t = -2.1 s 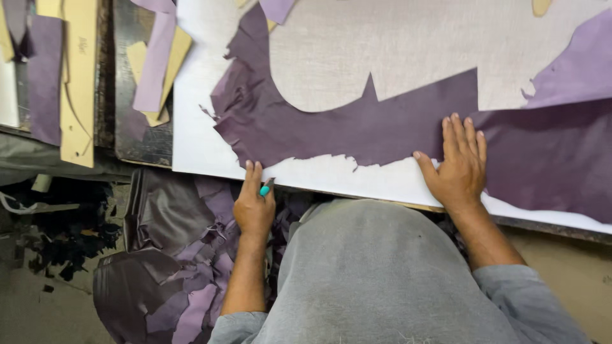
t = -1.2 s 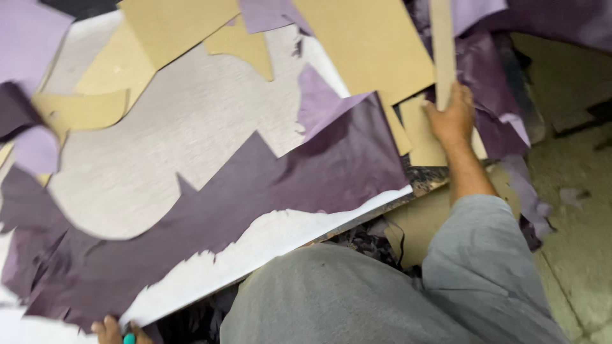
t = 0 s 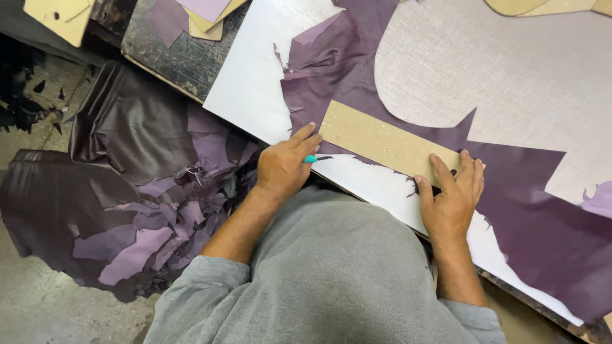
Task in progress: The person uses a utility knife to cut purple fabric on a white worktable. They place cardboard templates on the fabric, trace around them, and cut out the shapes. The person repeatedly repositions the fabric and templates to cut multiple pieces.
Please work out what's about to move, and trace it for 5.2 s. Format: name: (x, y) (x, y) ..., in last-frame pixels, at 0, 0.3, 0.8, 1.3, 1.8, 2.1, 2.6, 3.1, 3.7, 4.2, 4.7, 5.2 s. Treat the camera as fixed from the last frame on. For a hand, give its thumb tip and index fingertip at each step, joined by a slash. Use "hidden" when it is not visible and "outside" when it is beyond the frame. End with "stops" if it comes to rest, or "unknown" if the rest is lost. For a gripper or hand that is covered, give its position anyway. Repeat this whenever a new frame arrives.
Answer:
teal utility knife: (312, 159) (298, 162) (288, 147) (282, 150) (282, 140) (283, 141) (285, 142) (277, 139) (282, 120) (444, 99) (480, 73) (412, 88)
long rectangular cardboard template: (397, 145) (399, 153) (387, 140) (380, 143) (382, 143) (346, 142) (375, 146) (374, 139) (392, 143) stops
left hand: (314, 152)/(318, 137) (308, 152)/(309, 137) (295, 136)/(295, 127) (293, 134)/(296, 129) (291, 133)/(288, 121) (282, 134)/(283, 120) (293, 136)/(294, 123) (286, 134)/(290, 118) (296, 132)/(295, 110) (435, 159)/(447, 164) (451, 139)/(454, 139) (415, 146)/(426, 140)
right hand: (413, 178)/(427, 157) (401, 186)/(422, 167) (391, 170)/(405, 157) (387, 173)/(401, 158) (388, 180)/(397, 169) (357, 252)/(348, 237) (372, 218)/(375, 212) (385, 167)/(386, 155) (384, 167)/(384, 151) (376, 168)/(376, 151) (384, 171)/(385, 153) (383, 169)/(386, 162)

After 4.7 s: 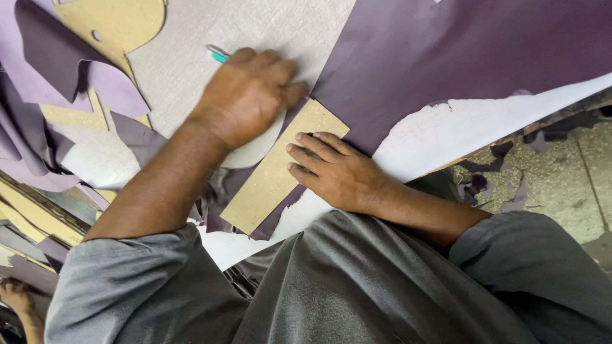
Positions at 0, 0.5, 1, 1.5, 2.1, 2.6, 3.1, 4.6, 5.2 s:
teal utility knife: (220, 56) (228, 128) (233, 178) (237, 215) (268, 246) (262, 224) (343, 140) (254, 202) (73, 284)
long rectangular cardboard template: (282, 167) (282, 167) (282, 167) (282, 167) (282, 167) (282, 167) (282, 167) (324, 133) (103, 178)
left hand: (297, 100)/(301, 93) (299, 129)/(298, 113) (220, 231)/(214, 226) (245, 218)/(229, 211) (269, 249)/(260, 236) (266, 231)/(255, 222) (351, 143)/(347, 118) (273, 214)/(252, 199) (67, 251)/(57, 248)
right hand: (307, 181)/(295, 164) (308, 176)/(306, 165) (312, 174)/(301, 160) (276, 217)/(248, 215) (278, 212)/(249, 211) (310, 136)/(288, 141) (309, 113)/(279, 137) (350, 117)/(338, 52) (347, 115)/(335, 48)

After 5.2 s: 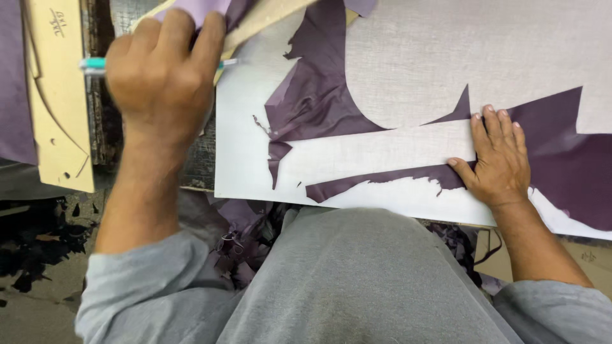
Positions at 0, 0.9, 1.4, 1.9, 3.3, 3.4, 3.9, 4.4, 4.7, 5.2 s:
teal utility knife: (158, 65) (376, 190) (366, 178) (358, 168) (372, 185) (413, 164) (541, 256) (476, 197) (467, 193) (337, 129)
large purple leather piece: (564, 158) (564, 158) (564, 158) (564, 158) (564, 158) (564, 158) outside (562, 187) (554, 227) (530, 51)
long rectangular cardboard template: (263, 17) hidden hidden hidden hidden hidden (204, 48) stops
lilac leather strip: (201, 10) hidden hidden hidden hidden hidden (236, 52) stops
wrinkled purple leather offcut: (314, 96) (346, 134) (333, 133) (332, 125) hidden hidden hidden hidden hidden hidden
left hand: (206, 32)/(206, 18) (374, 197)/(374, 179) (408, 207)/(415, 183) (357, 172)/(351, 168) (384, 176)/(376, 172) (429, 163)/(415, 155) (545, 259)/(553, 252) (481, 212)/(517, 182) (479, 213)/(479, 201) (331, 109)/(342, 106)
right hand: (445, 159)/(476, 115) (470, 148)/(484, 115) (470, 145)/(488, 110) (451, 117)/(457, 113) (519, 242)/(510, 234) (557, 251)/(546, 244) (593, 210)/(578, 187) outside/(540, 314) outside outside

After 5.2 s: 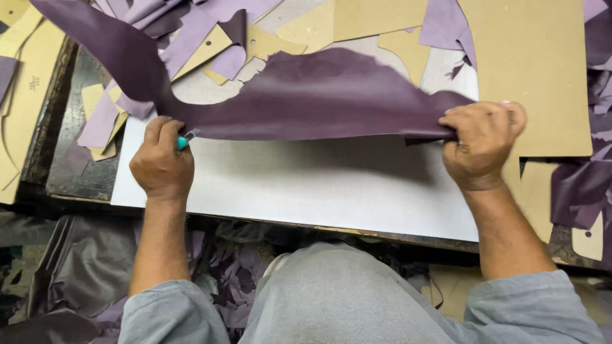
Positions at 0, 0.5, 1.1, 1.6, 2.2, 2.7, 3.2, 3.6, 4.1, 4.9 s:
teal utility knife: (182, 141) (193, 197) (180, 221) (147, 184) (118, 199) (185, 205) (189, 188) (221, 183) (211, 183) (204, 193)
large purple leather piece: (320, 98) (310, 161) (309, 164) (307, 164) (302, 165) (295, 169) (295, 159) (304, 160) (303, 160) (300, 164)
left hand: (177, 128)/(181, 124) (210, 188)/(202, 184) (175, 196)/(201, 187) (167, 186)/(140, 167) (129, 184)/(113, 175) (185, 194)/(184, 186) (192, 177)/(190, 168) (222, 173)/(216, 161) (213, 169)/(208, 159) (207, 181)/(203, 172)
right hand: (460, 129)/(446, 125) (431, 210)/(415, 188) (420, 201)/(447, 190) (412, 200)/(442, 181) (207, 228)/(212, 185) (294, 153)/(311, 123) (231, 216)/(234, 178) (362, 179)/(381, 147) (397, 189)/(427, 166) (416, 192)/(451, 172)

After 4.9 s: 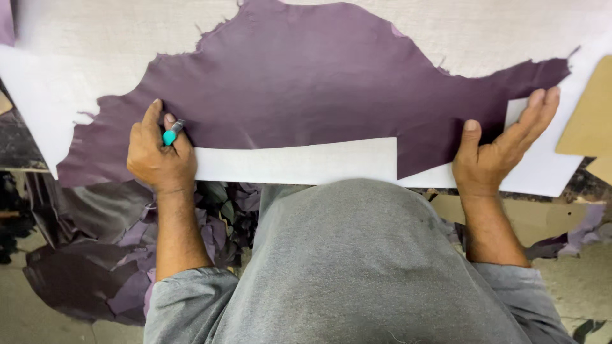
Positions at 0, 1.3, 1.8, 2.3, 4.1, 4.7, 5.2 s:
teal utility knife: (171, 136) (154, 155) (126, 160) (75, 46) outside (199, 153) (196, 159)
large purple leather piece: (301, 81) (318, 64) (330, 82) (322, 69) stops
long rectangular cardboard template: outside outside outside outside outside (222, 135) (280, 128)
left hand: (169, 117)/(157, 104) (151, 139)/(131, 122) (132, 136)/(126, 132) (70, 34)/(57, 8) outside (214, 166)/(213, 128) (208, 156)/(198, 128)
right hand: (472, 119)/(539, 93) (472, 104)/(509, 91) (468, 112)/(546, 87) unknown

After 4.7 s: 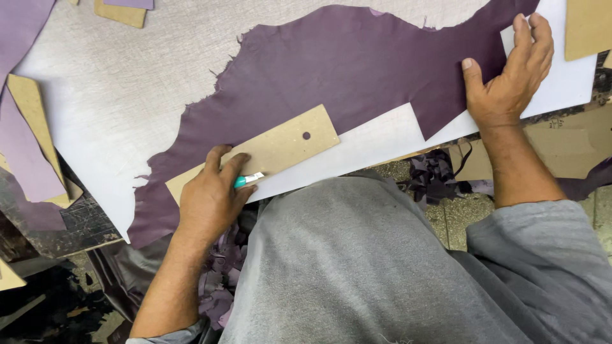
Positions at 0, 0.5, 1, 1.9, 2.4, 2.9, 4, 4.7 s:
teal utility knife: (242, 181) (240, 188) (206, 195) (288, 229) (196, 178) (26, 89) (86, 40) (290, 160)
long rectangular cardboard template: (256, 158) (306, 133) (287, 134) (311, 135) (274, 135) outside (7, 32) (7, 32)
curved L-shaped cardboard template: (120, 13) (120, 13) (120, 13) (120, 13) (120, 13) (120, 13) outside (325, 70)
left hand: (257, 188)/(247, 154) (248, 182)/(233, 160) (219, 179)/(200, 170) (307, 219)/(290, 203) (204, 161)/(200, 149) (31, 59)/(27, 51) (129, 22)/(72, 5) (313, 154)/(275, 134)
right hand: (465, 68)/(518, 19) (377, 134)/(375, 122) (367, 124)/(364, 117) (383, 111)/(378, 104) (371, 120)/(368, 104) (365, 120)/(371, 93) (371, 121)/(387, 91) (374, 85)/(384, 52)

